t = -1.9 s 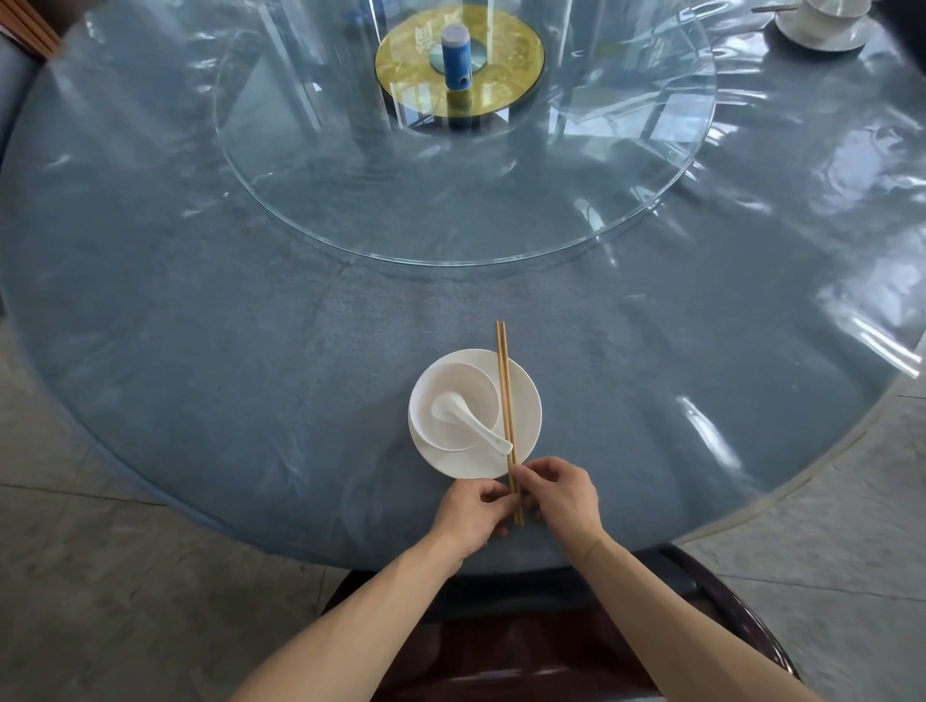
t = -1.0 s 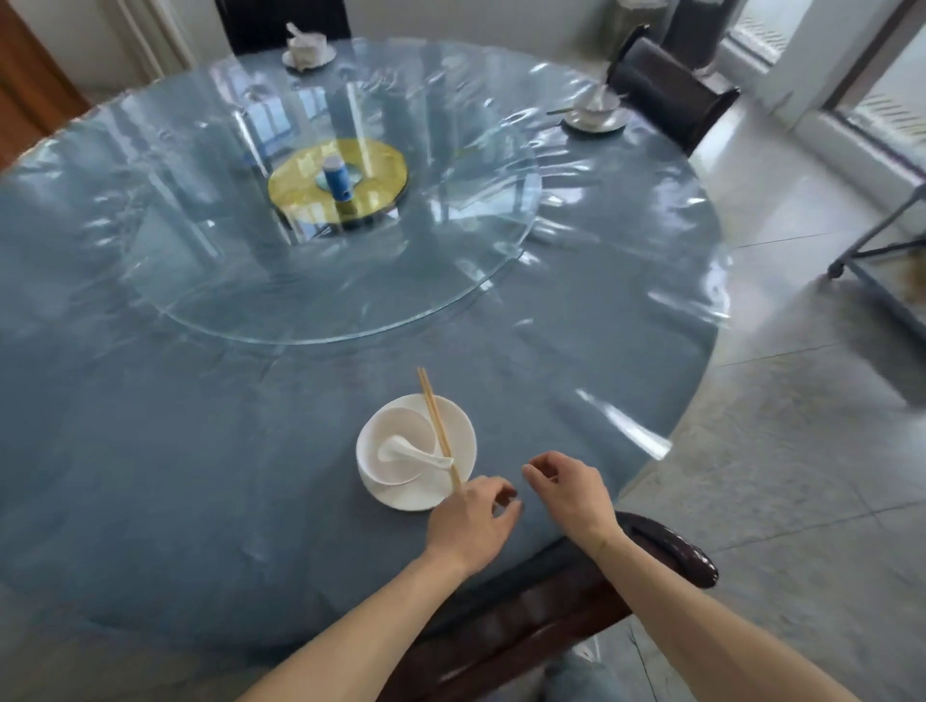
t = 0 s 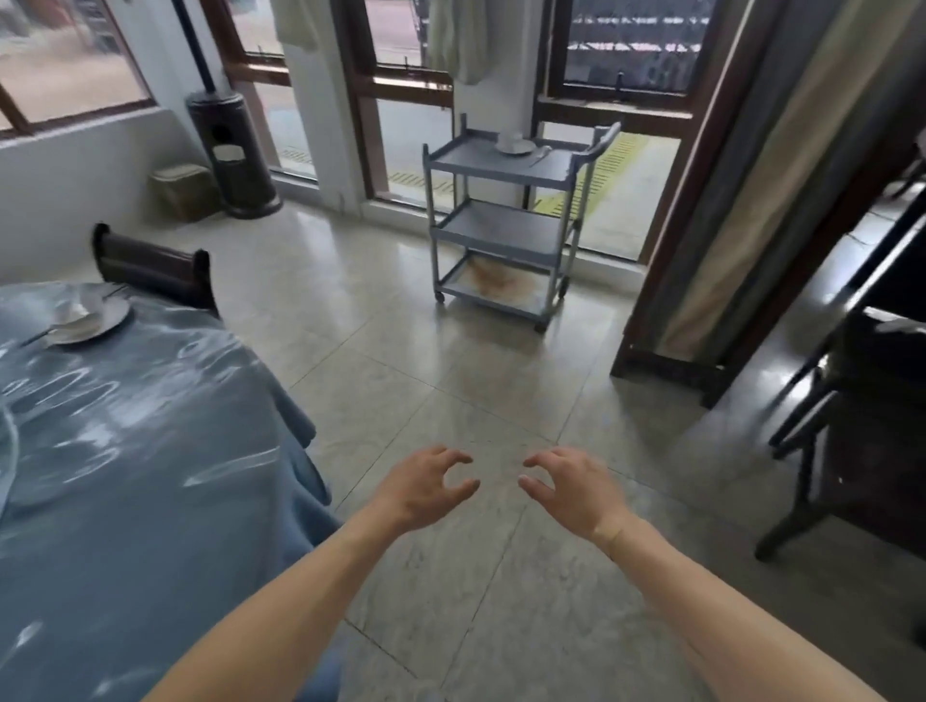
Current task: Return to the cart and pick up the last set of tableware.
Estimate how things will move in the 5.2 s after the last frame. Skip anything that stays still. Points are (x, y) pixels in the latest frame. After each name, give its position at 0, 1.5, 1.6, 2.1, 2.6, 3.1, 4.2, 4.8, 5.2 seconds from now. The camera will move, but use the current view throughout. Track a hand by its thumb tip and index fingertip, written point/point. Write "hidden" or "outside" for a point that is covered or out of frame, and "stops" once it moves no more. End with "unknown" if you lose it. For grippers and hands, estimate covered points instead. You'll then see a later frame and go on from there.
left hand: (479, 475)/(471, 454) (452, 232)/(452, 236) (452, 218)/(451, 221) (441, 181)/(442, 186) (450, 160)/(453, 165) (486, 145)/(488, 149) (495, 141)/(494, 146) (496, 149)/(500, 148) (498, 148)/(505, 143)
right hand: (520, 470)/(525, 457) (466, 229)/(471, 232) (467, 214)/(472, 217) (453, 179)/(460, 182) (460, 161)/(466, 165) (499, 144)/(504, 148) (521, 143)/(527, 145) (527, 154)/(532, 154) (530, 150)/(535, 147)

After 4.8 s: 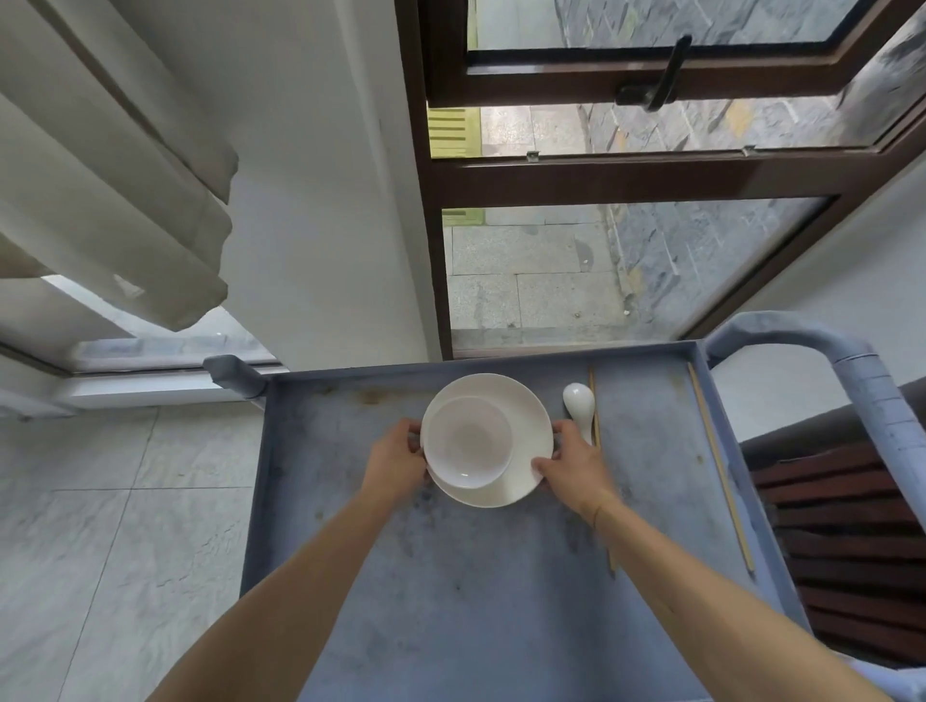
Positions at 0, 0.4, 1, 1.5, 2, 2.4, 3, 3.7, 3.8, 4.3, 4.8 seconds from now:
white plate with bowl: (486, 440) (495, 437) (489, 437) (477, 434) (482, 427) (484, 422) (492, 423) (492, 424) (494, 423) (560, 451) (748, 598)
white soup spoon: (580, 408) (580, 408) (579, 411) (569, 413) (605, 406) (622, 426) (679, 420) (655, 426) (654, 415) (695, 441) outside
pair of wooden chopsticks: (599, 449) (599, 449) (599, 449) (599, 449) (599, 449) (623, 459) (692, 452) (682, 455) (677, 444) (673, 488) outside
left hand: (421, 457)/(427, 438) (438, 479)/(443, 436) (437, 486)/(435, 431) (425, 485)/(424, 430) (425, 477)/(426, 422) (426, 471)/(431, 416) (434, 471)/(438, 413) (441, 465)/(437, 413) (444, 463)/(441, 412) (502, 469)/(511, 419) (666, 581)/(704, 543)
right hand: (541, 463)/(545, 434) (554, 461)/(555, 428) (581, 437)/(599, 442) (580, 440)/(593, 438) (617, 433)/(628, 439) (627, 449)/(644, 455) (694, 450)/(708, 454) (683, 444)/(691, 444) (675, 433)/(684, 439) (645, 451)/(649, 464) (857, 658)/(879, 680)

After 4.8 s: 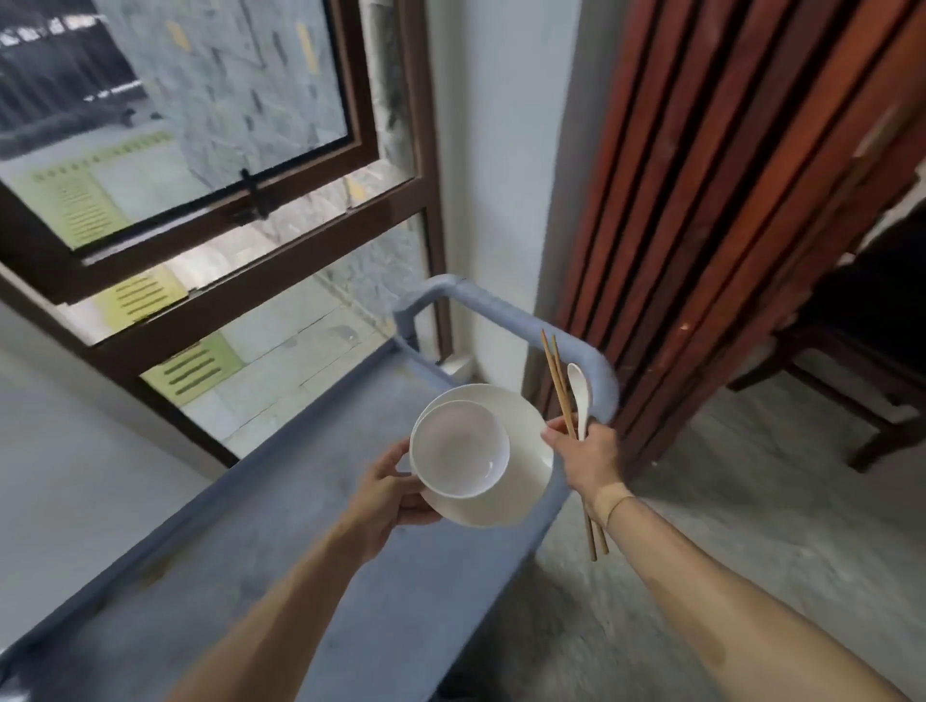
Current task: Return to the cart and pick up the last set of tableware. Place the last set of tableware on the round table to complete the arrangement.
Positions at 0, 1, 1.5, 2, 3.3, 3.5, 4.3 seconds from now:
white plate with bowl: (482, 454) outside outside outside hidden hidden hidden
white soup spoon: (580, 397) outside outside outside hidden hidden hidden
pair of wooden chopsticks: (574, 441) outside outside outside hidden hidden hidden
left hand: (436, 487)/(440, 446) outside outside outside unknown
right hand: (549, 436)/(557, 436) outside outside outside unknown

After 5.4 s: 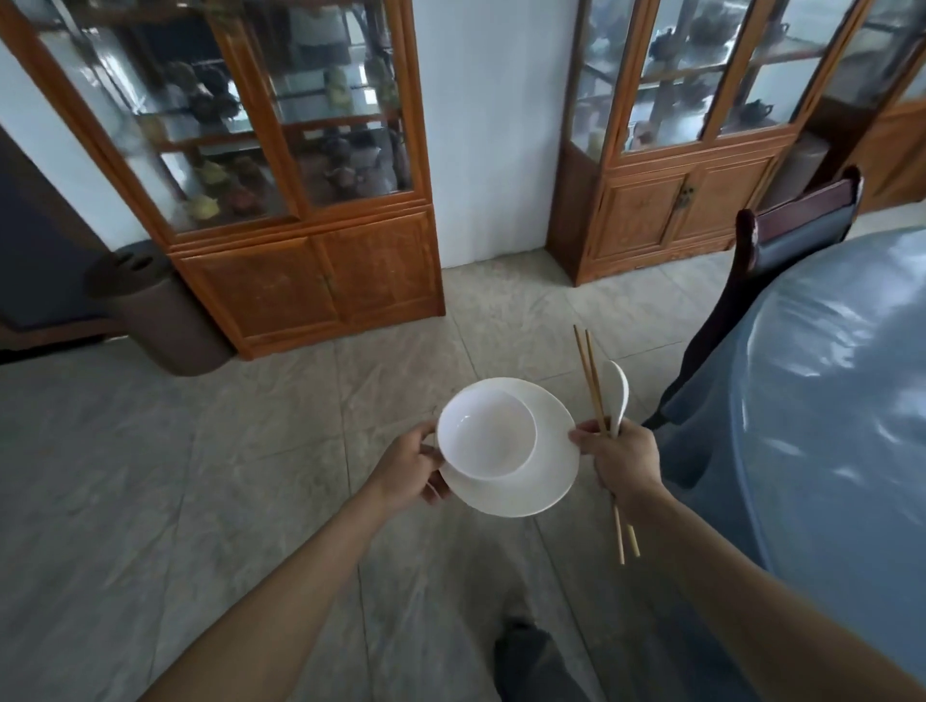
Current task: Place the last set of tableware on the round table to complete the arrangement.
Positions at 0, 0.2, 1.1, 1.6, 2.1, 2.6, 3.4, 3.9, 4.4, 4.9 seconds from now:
white plate with bowl: (508, 446) (528, 381) (591, 214) (660, 171) (768, 148) (856, 169) (900, 226) (894, 270) (886, 288) (890, 288)
white soup spoon: (619, 394) (626, 334) (669, 194) (741, 157) (856, 145) outside outside (909, 301) (883, 314) (878, 310)
pair of wooden chopsticks: (606, 441) (617, 377) (651, 220) (718, 181) (827, 162) (907, 192) (889, 245) (872, 290) (854, 302) (851, 298)
left hand: (439, 450)/(456, 420) (468, 383)/(483, 360) (547, 209)/(560, 202) (623, 163)/(638, 157) (728, 140)/(745, 134) (822, 153)/(841, 156) (903, 213)/(913, 217) (906, 250)/(906, 259) (908, 274)/(902, 273) (915, 276)/(909, 274)
right hand: (577, 426)/(580, 428) (590, 364)/(593, 365) (633, 215)/(637, 214) (706, 171)/(709, 172) (810, 157)/(815, 153) (896, 186)/(900, 185) (901, 244)/(900, 242) (883, 288)/(882, 287) (864, 303)/(864, 299) (863, 302)/(862, 297)

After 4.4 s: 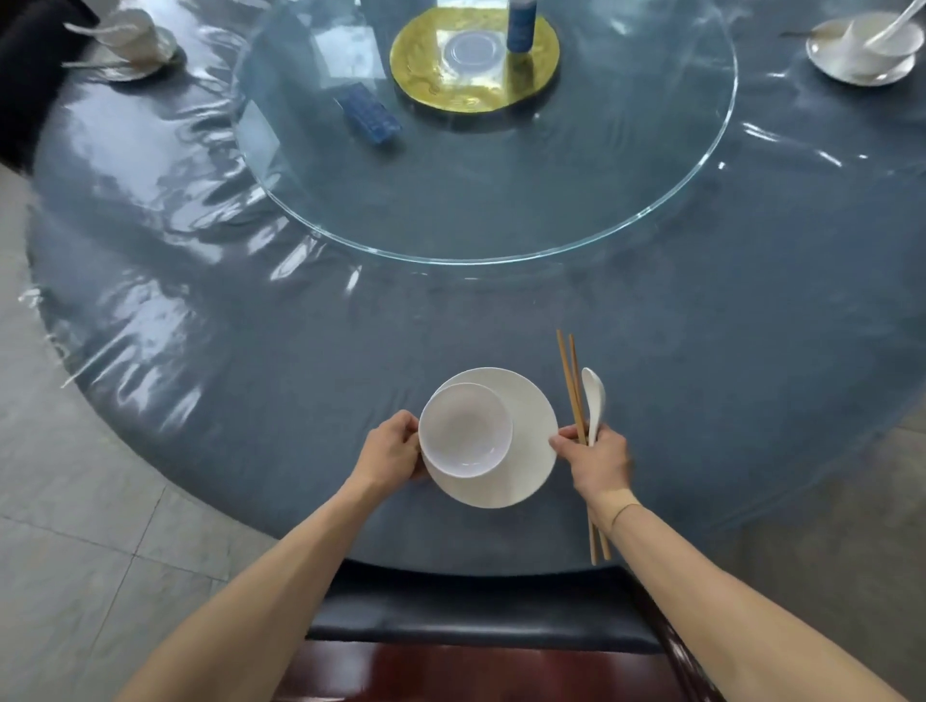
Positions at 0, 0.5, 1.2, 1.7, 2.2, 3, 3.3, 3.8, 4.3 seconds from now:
white soup spoon: (593, 400) (586, 409) (526, 399) (480, 417) (460, 439) (458, 443) stops
pair of wooden chopsticks: (583, 443) (575, 452) (539, 434) (516, 443) (548, 470) (517, 467) (559, 471) (540, 457) (517, 453)
left hand: (410, 439)/(420, 445) (403, 430)/(411, 438) (480, 442)/(481, 446) (488, 436)/(493, 451) (456, 445)/(463, 452) (470, 466)/(474, 485) (458, 472)/(467, 494) (536, 544)/(535, 558) (517, 526)/(519, 541)
right hand: (552, 436)/(559, 439) (546, 440)/(551, 445) (523, 425)/(545, 436) (519, 453)/(522, 447) (494, 457)/(502, 466) (481, 453)/(485, 470) (541, 438)/(530, 475) (525, 422)/(511, 458) (522, 508)/(508, 509)

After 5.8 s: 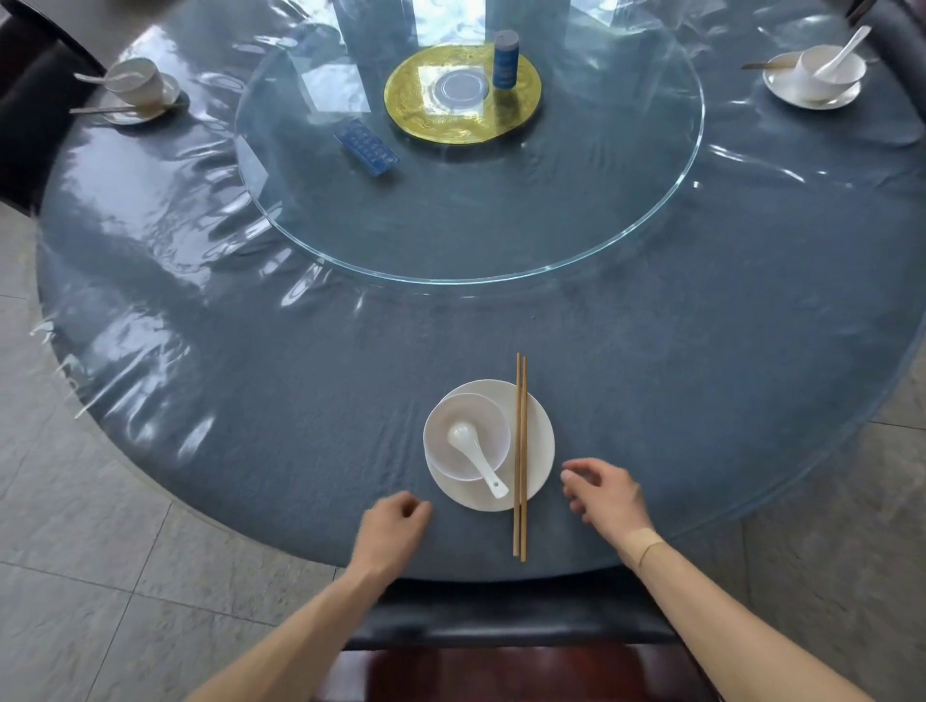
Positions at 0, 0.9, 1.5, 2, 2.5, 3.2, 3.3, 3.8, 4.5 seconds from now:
white plate with bowl: (488, 444) (483, 447) (474, 457) (474, 456) (473, 458) (468, 457) (468, 457) (468, 457) hidden
white soup spoon: (475, 456) (471, 460) (462, 469) (462, 472) (461, 471) (470, 486) (470, 486) (470, 486) hidden
pair of wooden chopsticks: (521, 456) (517, 457) (508, 466) (508, 468) (507, 470) (512, 476) (512, 476) (512, 476) hidden
left hand: (422, 500)/(424, 513) (420, 458)/(427, 451) (413, 466)/(417, 461) (412, 468)/(415, 463) (413, 466)/(418, 463) (611, 453)/(611, 428) (687, 487)/(686, 457) outside outside
right hand: (567, 470)/(562, 464) (546, 446)/(543, 424) (539, 454)/(537, 426) (537, 456)/(535, 428) (536, 454)/(537, 428) (701, 487)/(701, 466) (774, 522)/(771, 497) outside outside

